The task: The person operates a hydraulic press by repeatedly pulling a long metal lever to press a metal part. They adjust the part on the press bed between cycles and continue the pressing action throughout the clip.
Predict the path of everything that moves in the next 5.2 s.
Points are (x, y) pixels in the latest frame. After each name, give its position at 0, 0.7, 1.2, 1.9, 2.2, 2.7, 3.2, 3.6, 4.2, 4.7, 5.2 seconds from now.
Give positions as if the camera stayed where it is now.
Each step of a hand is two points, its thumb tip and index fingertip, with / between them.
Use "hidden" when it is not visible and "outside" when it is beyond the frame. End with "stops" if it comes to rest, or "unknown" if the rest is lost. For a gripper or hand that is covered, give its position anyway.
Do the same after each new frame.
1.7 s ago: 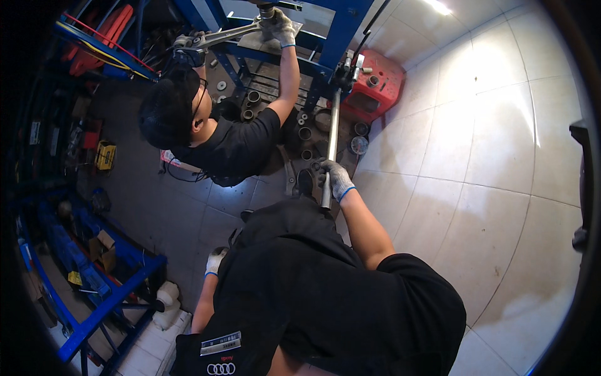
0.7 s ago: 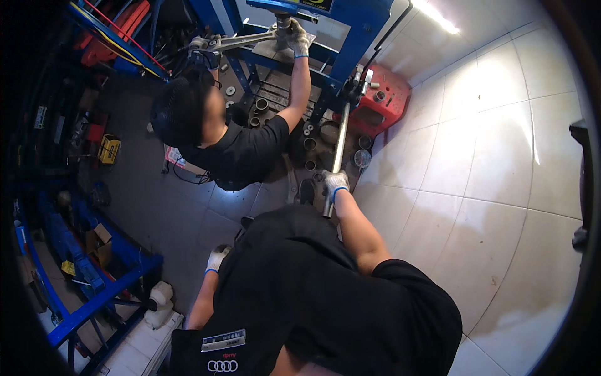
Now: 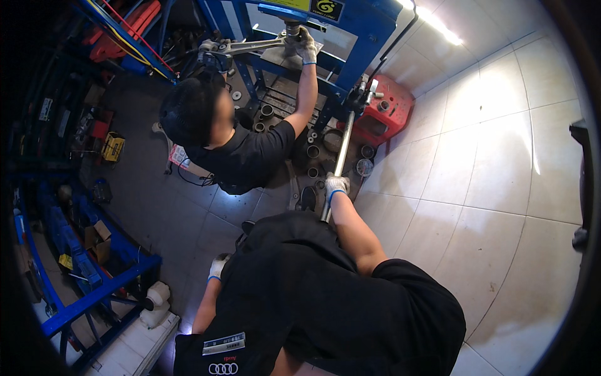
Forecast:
long metal lever pipe: (340, 164) (339, 165) (344, 165) (343, 165) (343, 162) (352, 165) (347, 167) (344, 166) (346, 167) (347, 166) (341, 165)
right hand: (329, 173)/(340, 181) (326, 176)/(341, 180) (334, 176)/(345, 176) (336, 169)/(338, 181) (348, 162)/(337, 166) (345, 182)/(355, 185) (338, 177)/(346, 183) (336, 171)/(333, 178) (337, 181)/(350, 180) (353, 168)/(337, 169) (341, 169)/(335, 178)

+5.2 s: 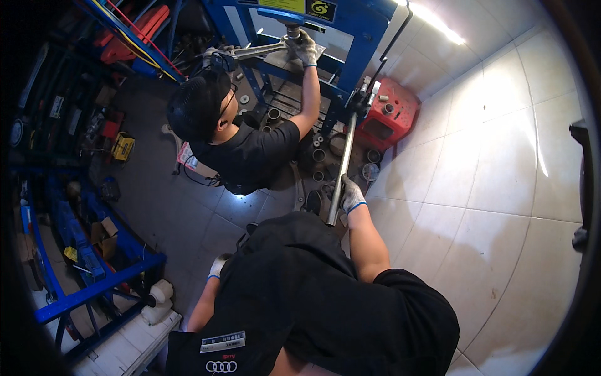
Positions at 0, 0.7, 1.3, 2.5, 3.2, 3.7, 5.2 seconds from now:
long metal lever pipe: (344, 167) (344, 168) (357, 161) (355, 125) (356, 128) (356, 127) (361, 112)
right hand: (344, 171)/(337, 180) (330, 177)/(332, 181) (344, 179)/(344, 180) (348, 147)/(342, 147) (349, 145)/(343, 147) (350, 147)/(342, 148) (351, 137)/(343, 138)

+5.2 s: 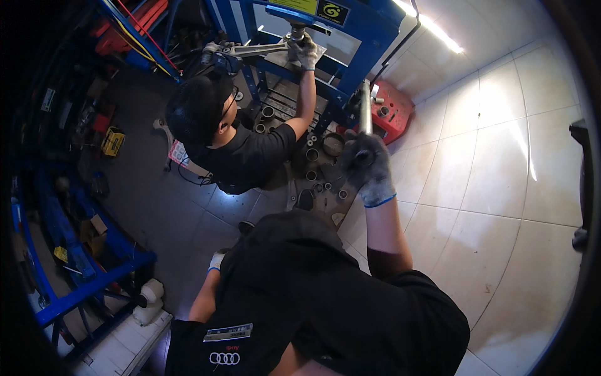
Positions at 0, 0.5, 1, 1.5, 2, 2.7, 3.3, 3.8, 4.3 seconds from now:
long metal lever pipe: (365, 118) (337, 149) (339, 149) (340, 149) (339, 149) (339, 147) (340, 147) (339, 149) (346, 138)
right hand: (355, 141)/(347, 142) (308, 188)/(319, 187) (314, 183)/(314, 186) (314, 181)/(314, 185) (315, 180)/(314, 184) (313, 181)/(312, 186) (313, 180)/(313, 185) (314, 177)/(314, 181) (334, 153)/(329, 160)

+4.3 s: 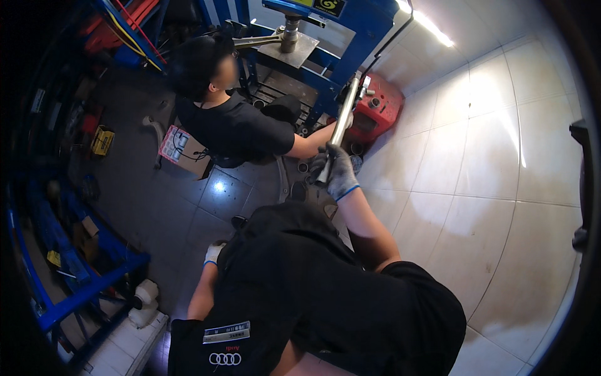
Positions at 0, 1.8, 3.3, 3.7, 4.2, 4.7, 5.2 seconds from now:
long metal lever pipe: (341, 126) (376, 90) (374, 90) (374, 89) (370, 93) (349, 117) (348, 114)
left hand: (226, 243)/(225, 243) (226, 244)/(228, 242) (227, 244)/(229, 243) (228, 242)/(229, 243) (227, 240)/(227, 240) (226, 243)/(225, 242) (316, 167)/(309, 142)
right hand: (329, 141)/(325, 147) (399, 84)/(384, 82) (395, 87)/(378, 80) (395, 87)/(376, 79) (381, 97)/(366, 91) (337, 138)/(332, 138) (333, 138)/(327, 140)

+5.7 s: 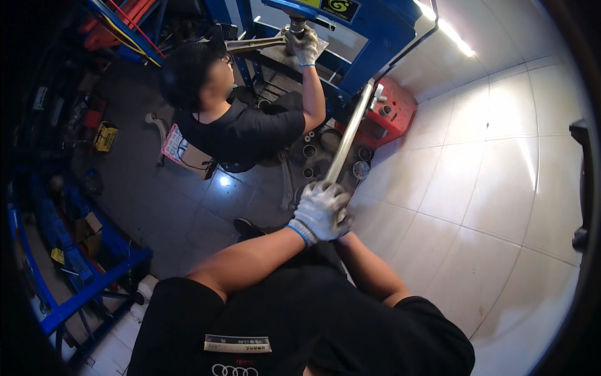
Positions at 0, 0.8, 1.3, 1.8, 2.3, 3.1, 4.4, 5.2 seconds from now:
long metal lever pipe: (347, 143) (339, 149) (354, 142) (392, 115) (385, 116) (375, 113) (374, 118) (363, 130)
left hand: (347, 219)/(345, 201) (323, 209)/(306, 190) (319, 205)/(319, 190) (246, 218)/(245, 212) (216, 271)/(215, 268) (221, 261)/(221, 259) stops
right hand: (316, 197)/(316, 195) (306, 194)/(308, 189) (334, 177)/(330, 177) (410, 100)/(401, 104) (405, 97)/(397, 103) (390, 98)/(376, 99) (384, 105)/(379, 112) (359, 141)/(347, 139)

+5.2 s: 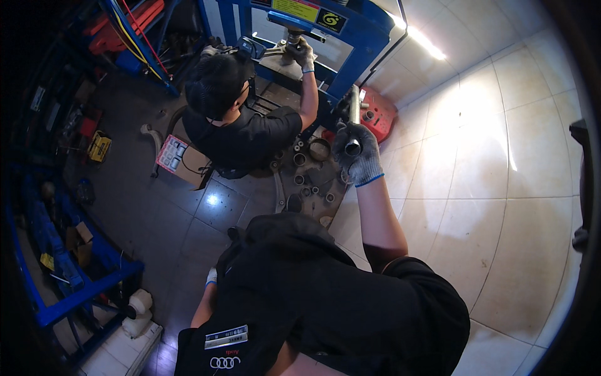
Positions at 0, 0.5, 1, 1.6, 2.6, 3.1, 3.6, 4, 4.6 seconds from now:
long metal lever pipe: (354, 115) (357, 122) (309, 147) (309, 147) (355, 119) (339, 137) stops
left hand: (220, 264)/(219, 264) (218, 265)/(217, 264) (199, 278)/(198, 282) (201, 281)/(198, 286) (230, 225)/(229, 224) (217, 240)/(216, 241) (341, 182)/(320, 160) (339, 189)/(330, 165) (331, 185)/(318, 162)
right hand: (351, 125)/(341, 125) (362, 135)/(347, 138) (334, 126)/(332, 133) (334, 125)/(324, 131) (350, 136)/(342, 140) (316, 174)/(318, 173) (322, 166)/(319, 164) (321, 179)/(315, 179) (318, 170)/(314, 173)

